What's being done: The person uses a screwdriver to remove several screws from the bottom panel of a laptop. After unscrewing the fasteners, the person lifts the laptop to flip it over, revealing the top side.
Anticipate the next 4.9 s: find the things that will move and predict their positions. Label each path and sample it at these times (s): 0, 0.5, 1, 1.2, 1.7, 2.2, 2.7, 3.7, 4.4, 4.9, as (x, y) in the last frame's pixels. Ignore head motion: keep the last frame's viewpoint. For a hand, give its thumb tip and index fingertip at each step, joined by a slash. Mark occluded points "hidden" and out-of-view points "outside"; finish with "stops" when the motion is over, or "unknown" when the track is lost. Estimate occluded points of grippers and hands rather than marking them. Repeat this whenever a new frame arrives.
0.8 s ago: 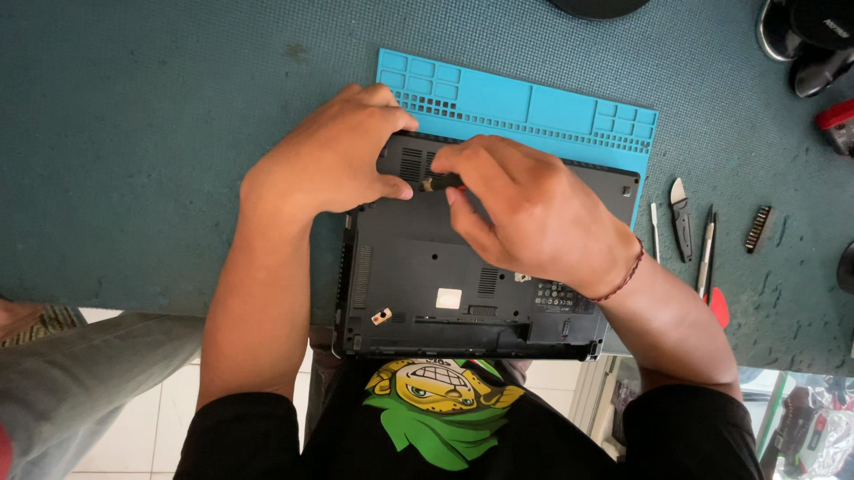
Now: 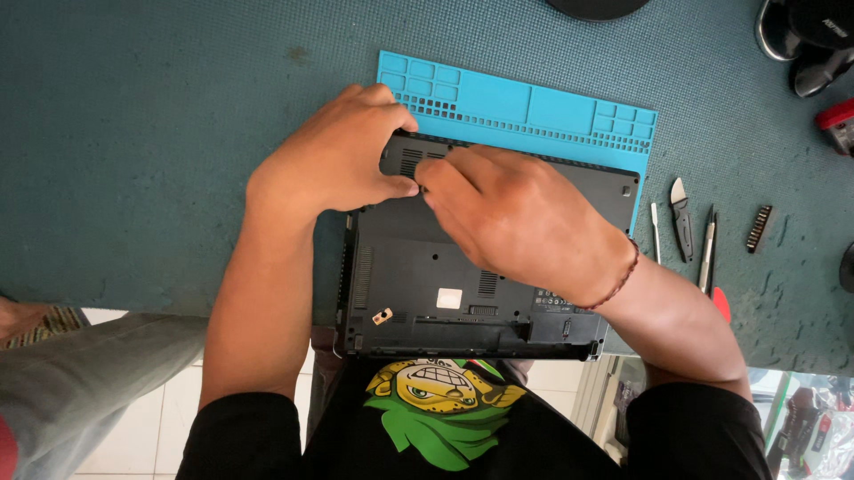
right hand: (436, 185)/(440, 193) (437, 189)/(448, 202) (434, 194)/(465, 203) (434, 213)/(452, 191) (427, 198)/(462, 187) (427, 198)/(460, 186) (462, 199)/(445, 190) (432, 206)/(444, 168) (430, 199)/(454, 175) (429, 204)/(451, 171)

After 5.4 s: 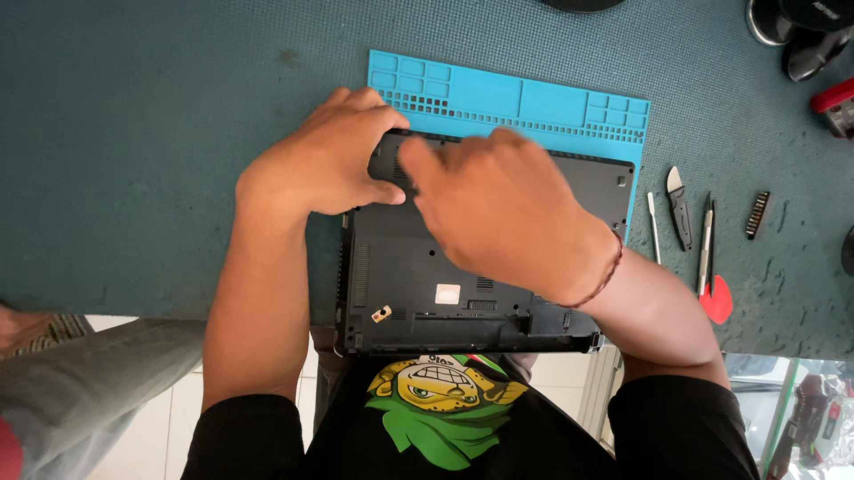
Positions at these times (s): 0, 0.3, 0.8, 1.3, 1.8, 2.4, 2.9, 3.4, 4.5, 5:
black Acer laptop: (479, 244) (480, 243) (479, 243) (479, 243) (486, 248) (497, 251) (498, 250) (530, 252) (569, 291) (527, 240)
black and red screwdriver: hidden hidden hidden (435, 181) (563, 165) (715, 172) (779, 231) stops
left hand: (398, 201)/(402, 134) (399, 202)/(402, 132) (398, 200)/(400, 134) (399, 200)/(401, 134) (413, 192)/(403, 143) (427, 188)/(411, 136) (424, 189)/(368, 155) (445, 163)/(400, 110) (429, 365)/(340, 301) (428, 334)/(377, 282)
right hand: (428, 189)/(433, 165) (426, 191)/(430, 164) (417, 194)/(444, 167) (429, 205)/(441, 166) (455, 163)/(486, 149) (652, 174)/(659, 184) (603, 218)/(627, 218) (665, 226)/(674, 204) (692, 422)/(715, 334) (616, 334)/(665, 283)

